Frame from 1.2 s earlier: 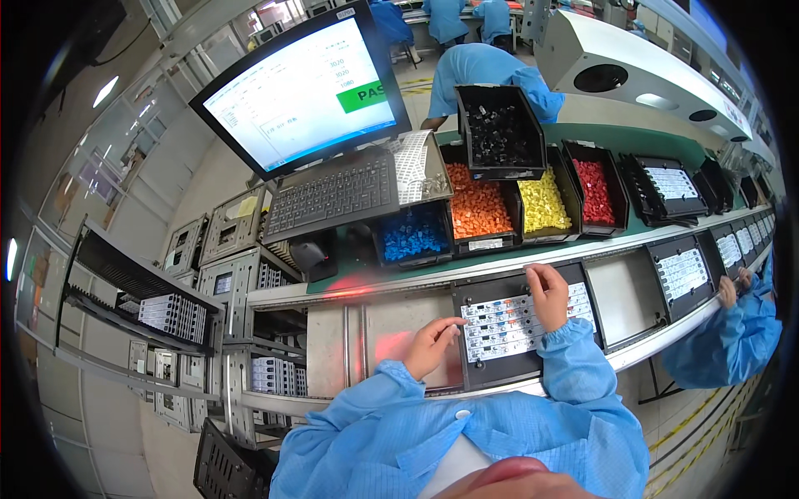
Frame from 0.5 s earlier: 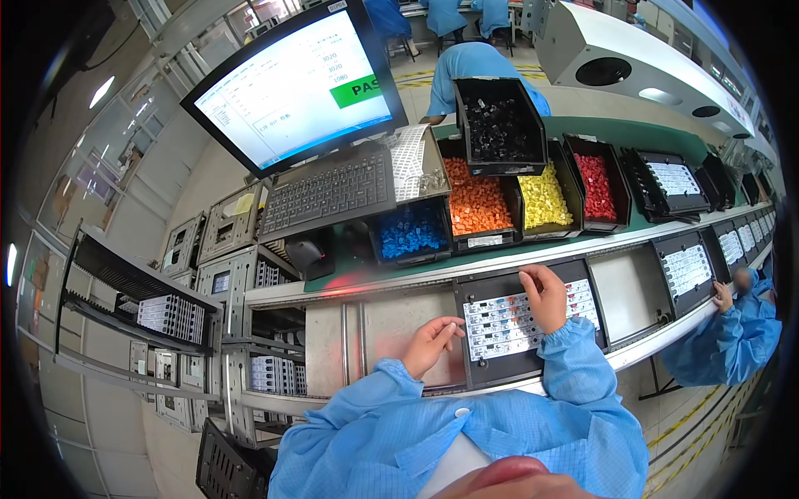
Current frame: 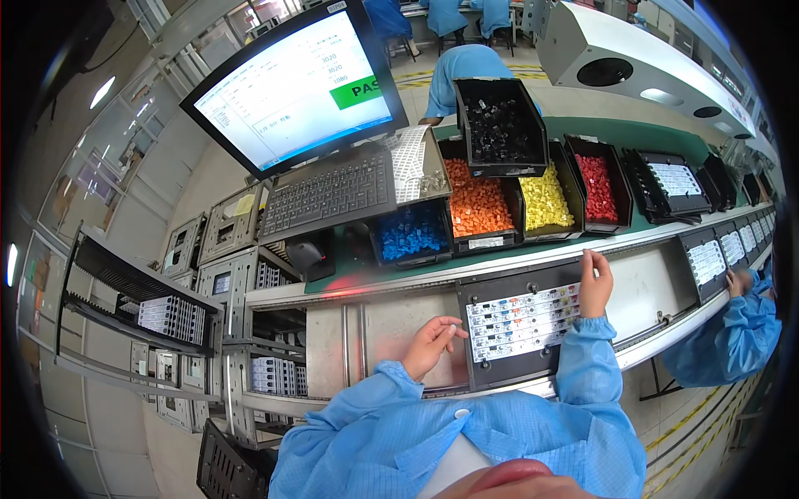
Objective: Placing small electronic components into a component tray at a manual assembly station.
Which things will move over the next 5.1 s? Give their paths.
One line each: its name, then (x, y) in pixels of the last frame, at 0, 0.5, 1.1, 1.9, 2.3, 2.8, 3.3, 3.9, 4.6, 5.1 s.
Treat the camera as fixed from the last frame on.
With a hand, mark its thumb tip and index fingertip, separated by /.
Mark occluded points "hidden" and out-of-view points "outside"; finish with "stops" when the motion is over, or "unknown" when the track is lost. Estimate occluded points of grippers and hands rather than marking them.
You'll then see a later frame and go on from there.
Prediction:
left hand: (454, 328)/(460, 320) (459, 331)/(466, 324) (460, 333)/(464, 323) (446, 323)/(445, 313) (474, 340)/(474, 335) (490, 338)/(491, 338) (495, 337)/(496, 336) (496, 347)/(500, 342) (497, 347)/(504, 335) (489, 353)/(492, 346)
right hand: (583, 254)/(584, 254) (588, 251)/(586, 252) (591, 252)/(590, 253) (557, 276)/(557, 272) (520, 311)/(520, 303) (519, 308)/(519, 301) (518, 307)/(518, 300) (513, 326)/(513, 322) (528, 313)/(522, 307) (476, 222)/(483, 217)

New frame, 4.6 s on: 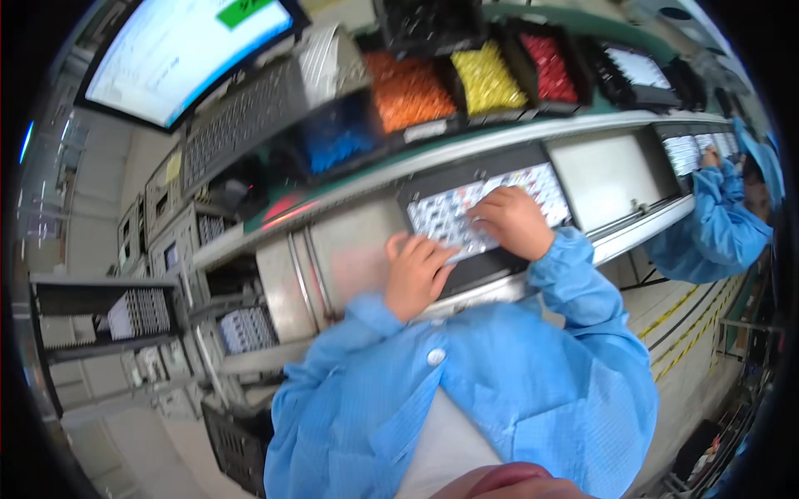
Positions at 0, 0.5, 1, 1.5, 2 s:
small orange electronic component: hidden hidden (408, 113) (488, 220) (476, 247)
left hand: (451, 270)/(457, 253) (442, 279)/(445, 269) (445, 274)/(448, 266) (441, 285)/(442, 278) (442, 272)/(446, 267)
right hand: (482, 222)/(474, 215) (402, 126)/(409, 120) (416, 120)/(417, 115) (495, 229)/(490, 221) (487, 247)/(484, 243)

